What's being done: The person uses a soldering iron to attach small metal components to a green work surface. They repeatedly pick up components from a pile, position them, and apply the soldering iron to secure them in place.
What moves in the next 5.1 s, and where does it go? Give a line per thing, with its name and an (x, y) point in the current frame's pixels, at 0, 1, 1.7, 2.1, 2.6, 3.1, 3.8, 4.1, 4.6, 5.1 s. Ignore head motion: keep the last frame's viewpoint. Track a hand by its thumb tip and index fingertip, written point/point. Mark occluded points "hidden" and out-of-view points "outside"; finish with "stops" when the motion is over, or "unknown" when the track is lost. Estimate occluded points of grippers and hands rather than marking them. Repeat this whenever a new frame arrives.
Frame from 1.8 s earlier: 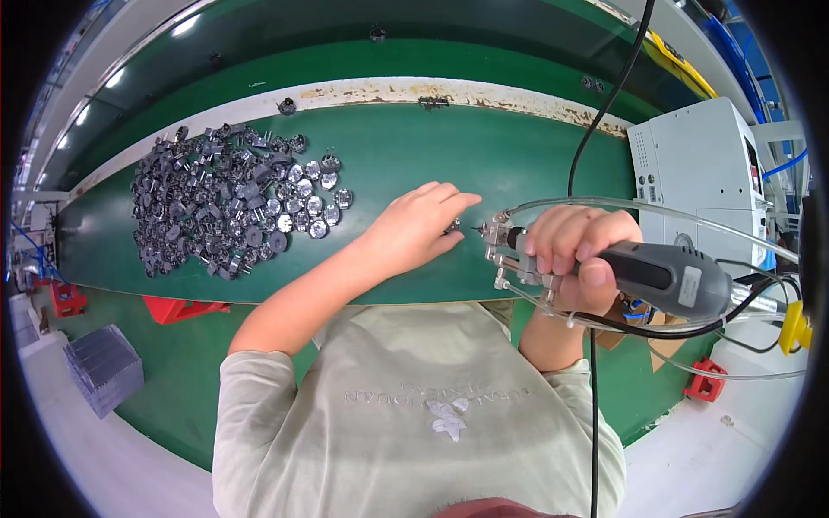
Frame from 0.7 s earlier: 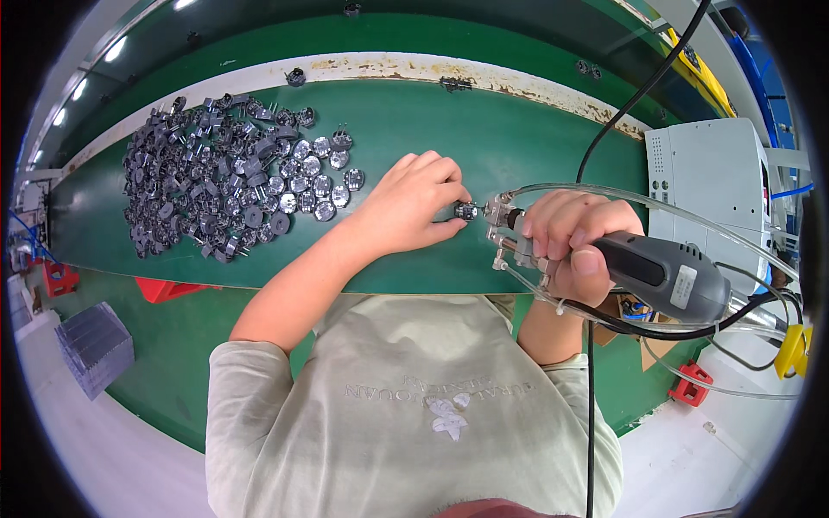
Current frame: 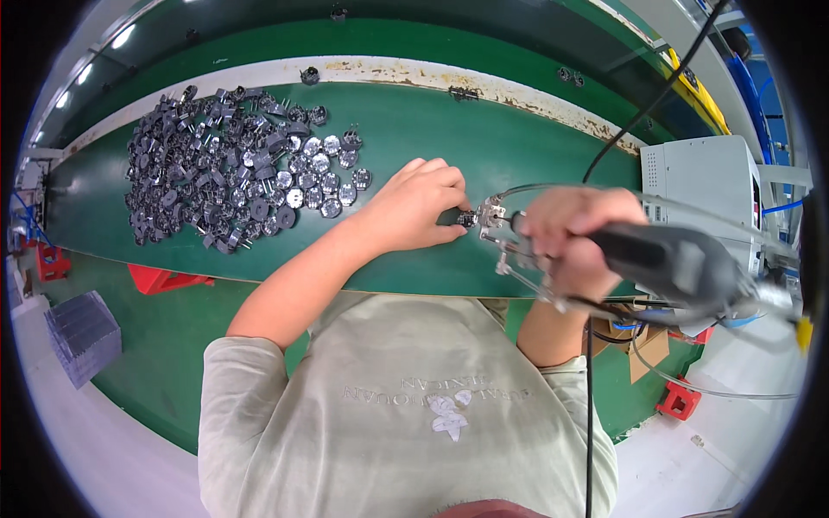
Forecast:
gray electric screwdriver-like tool with feed tube: (635, 253) (609, 276) (652, 281) (627, 233) (666, 295) (640, 273) (616, 276) (611, 251) (622, 275) (611, 271)
small round black plug component: (468, 219) (460, 221) (445, 30) outside outside hidden hidden hidden hidden hidden
small round black plug component: (565, 75) (565, 75) (565, 75) (565, 75) (504, 139) (477, 222) (467, 221) (465, 225) (461, 223) (459, 221)
left hand: (458, 230)/(462, 210) (454, 236)/(463, 218) (419, 51)/(418, 38) (470, 47)/(476, 12) (487, 152)/(460, 131) (457, 237)/(461, 211) stops
right hand: (548, 253)/(581, 220) (526, 272)/(554, 259) (574, 283)/(594, 242) (539, 226)/(575, 214) (619, 283)/(632, 267) (574, 262)/(591, 249) (540, 263)/(561, 252) (515, 244)/(547, 232) (574, 283)/(583, 255) (555, 275)/(564, 251)

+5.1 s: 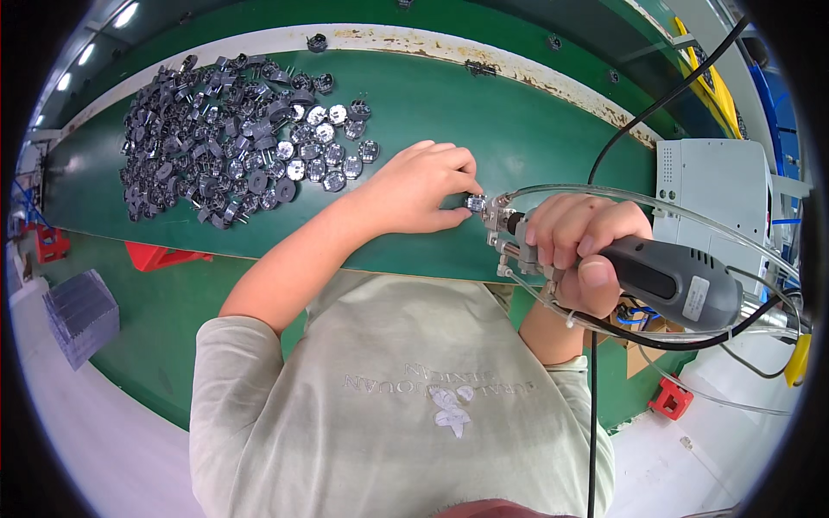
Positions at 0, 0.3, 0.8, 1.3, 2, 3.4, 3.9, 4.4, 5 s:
gray electric screwdriver-like tool with feed tube: (639, 269) (612, 277) (666, 269) (676, 281) (655, 261) (646, 278) (623, 260) (669, 274) (672, 280)
small round black plug component: (475, 202) (473, 206) outside outside hidden hidden hidden hidden hidden
small round black plug component: (404, 3) (404, 3) (458, 66) (501, 132) (499, 197) (487, 200) (487, 205) outside outside
small round black plug component: (554, 41) (554, 41) (554, 41) (554, 41) (554, 41) (554, 41) (554, 41) (533, 109) (502, 193)
left hand: (463, 215)/(473, 195) (463, 215)/(472, 200) (441, 12)/outside (466, 141)/(482, 113) (469, 217)/(477, 195) (470, 217)/(478, 195) (466, 214)/(475, 198) outside (472, 207)/(491, 177)
right hand: (581, 269)/(589, 243) (502, 260)/(543, 240) (603, 271)/(618, 240) (631, 274)/(639, 252) (594, 248)/(608, 232) (603, 281)/(604, 254) (524, 250)/(560, 234) (608, 276)/(621, 242) (628, 276)/(635, 249)

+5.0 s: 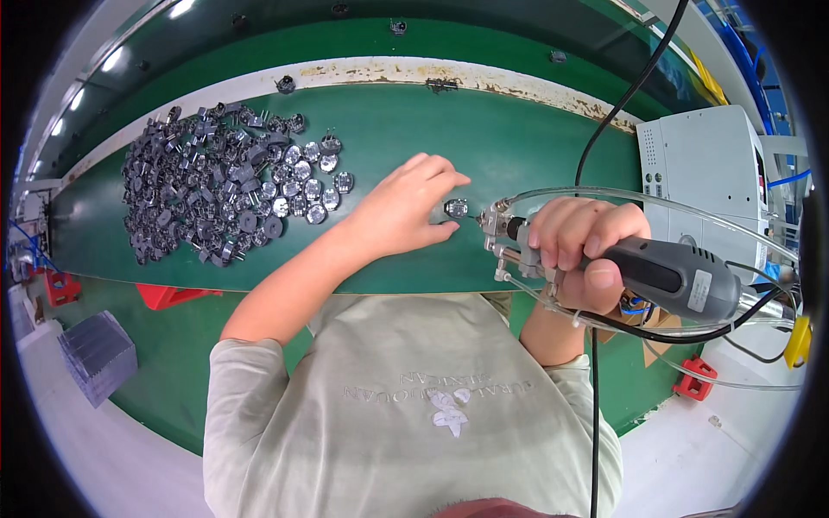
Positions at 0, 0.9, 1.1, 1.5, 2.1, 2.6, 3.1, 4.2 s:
gray electric screwdriver-like tool with feed tube: (641, 268) (598, 242) (620, 242) (623, 261) (607, 257) (602, 250) (629, 254) (629, 259)
small round black plug component: (456, 207) (456, 211) (456, 212) (457, 211) (457, 211) (457, 212) (442, 200) (297, 11)
small round black plug component: (398, 26) (398, 26) (398, 26) (398, 26) (398, 26) (398, 26) (398, 26) (260, 46)
left hand: (449, 221)/(463, 189) (451, 227)/(452, 206) (452, 225)/(457, 201) (446, 225)/(455, 203) (448, 224)/(455, 204) (449, 225)/(457, 204) (433, 202)/(441, 186) (274, 52)/(274, 39)
right hand: (588, 272)/(599, 242) (493, 227)/(526, 221) (535, 237)/(567, 224) (560, 262)/(578, 241) (536, 260)/(559, 238) (542, 250)/(548, 232) (569, 290)/(577, 237) (573, 258)/(590, 232)

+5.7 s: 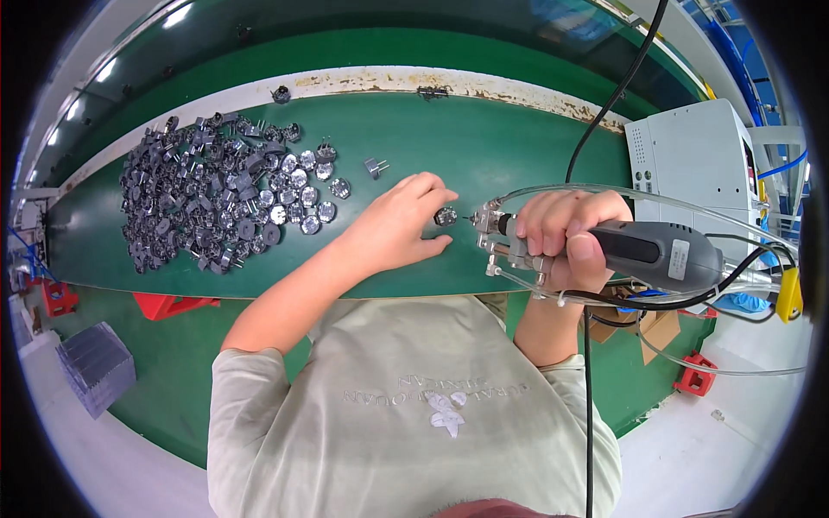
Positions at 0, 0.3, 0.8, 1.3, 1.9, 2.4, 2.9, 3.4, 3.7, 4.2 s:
gray electric screwdriver-like tool with feed tube: (624, 249) (611, 244) (587, 245) (625, 272) (593, 254) (546, 267) (616, 226) (639, 245) (639, 247) (617, 247)
small round black plug component: (374, 168) (374, 168) (374, 168) (374, 168) (374, 168) (374, 168) (374, 168) (407, 172) (439, 195) (448, 220)
small round black plug component: (446, 216) (440, 217) (427, 215) (423, 222) (412, 217) (411, 227) (384, 33) (213, 76) stops
left hand: (444, 233)/(453, 201) (439, 233)/(449, 211) (439, 234)/(447, 213) (439, 232)/(449, 209) (439, 234)/(450, 210) (440, 232)/(447, 214) (395, 51)/(392, 30) (400, 187)/(408, 170) (428, 213)/(436, 191) (440, 237)/(444, 213)
right hand: (560, 239)/(579, 226) (541, 234)/(561, 222) (487, 228)/(522, 215) (576, 275)/(573, 248) (543, 258)/(544, 237) (445, 256)/(476, 244) (539, 227)/(567, 212) (597, 250)/(597, 224) (598, 253)/(598, 222) (551, 236)/(572, 225)

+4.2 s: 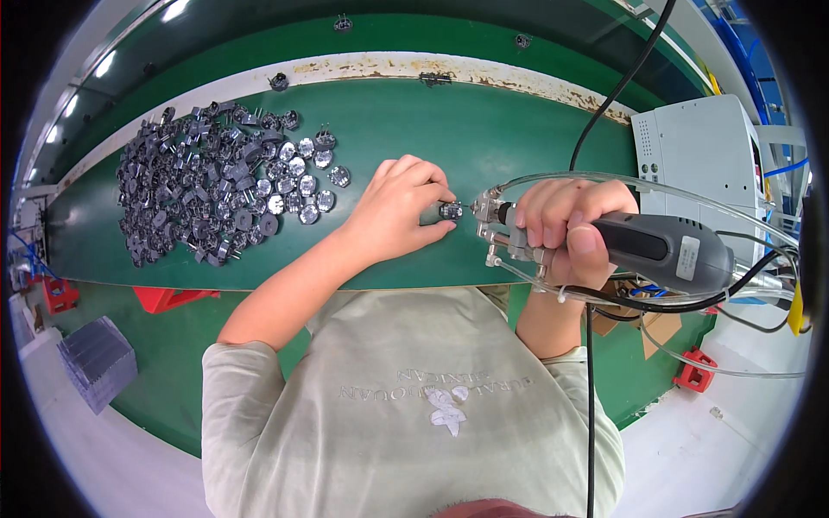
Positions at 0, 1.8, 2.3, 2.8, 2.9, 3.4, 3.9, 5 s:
gray electric screwdriver-like tool with feed tube: (628, 242) (603, 245) (648, 273) (607, 258) (603, 257) (577, 247) (625, 251) (618, 253)
small round black plug component: (451, 210) (442, 209) (436, 212) (435, 209) (434, 209) (430, 214) (400, 6) (351, 9)
small round black plug component: (522, 40) (522, 40) (522, 40) (522, 40) (522, 40) (522, 40) hidden (445, 214)
left hand: (443, 227)/(447, 203) (447, 228)/(444, 205) (444, 225)/(448, 199) (440, 225)/(446, 203) (440, 224)/(446, 204) (439, 224)/(443, 206) (391, 28)/(384, 15) (440, 227)/(440, 205)
right hand: (560, 228)/(581, 218) (529, 245)/(554, 224) (588, 289)/(601, 246) (548, 258)/(556, 236) (536, 258)/(552, 237) (466, 254)/(492, 232) (541, 264)/(564, 230) (560, 246)/(569, 229)

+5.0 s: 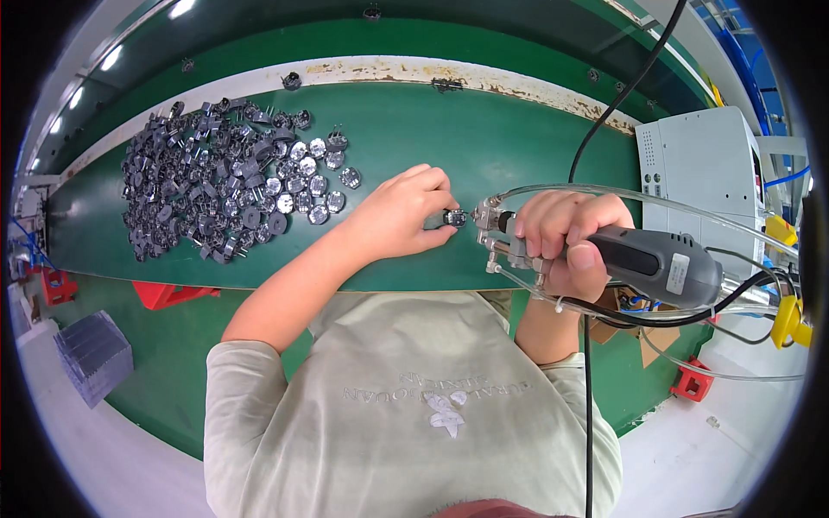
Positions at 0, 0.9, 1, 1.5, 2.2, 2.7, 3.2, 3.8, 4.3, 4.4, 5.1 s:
gray electric screwdriver-like tool with feed tube: (624, 256) (631, 267) (628, 266) (649, 273) (641, 258) (646, 268) (641, 268) (635, 269) (621, 252) (619, 249) (607, 243)
left hand: (446, 231)/(447, 210) (462, 223)/(462, 206) (458, 221)/(459, 207) (450, 211)/(446, 206) (456, 216)/(456, 200) (455, 209)/(465, 179) (455, 210)/(466, 184) (458, 217)/(468, 188) (448, 230)/(451, 207) stops
right hand: (569, 250)/(577, 233) (619, 289)/(612, 248) (618, 295)/(611, 250) (675, 303)/(647, 258) (671, 294)/(638, 246) (665, 311)/(638, 256) (651, 314)/(628, 254) (646, 313)/(621, 252) (596, 279)/(590, 235) (593, 276)/(586, 232) (570, 276)/(574, 226)

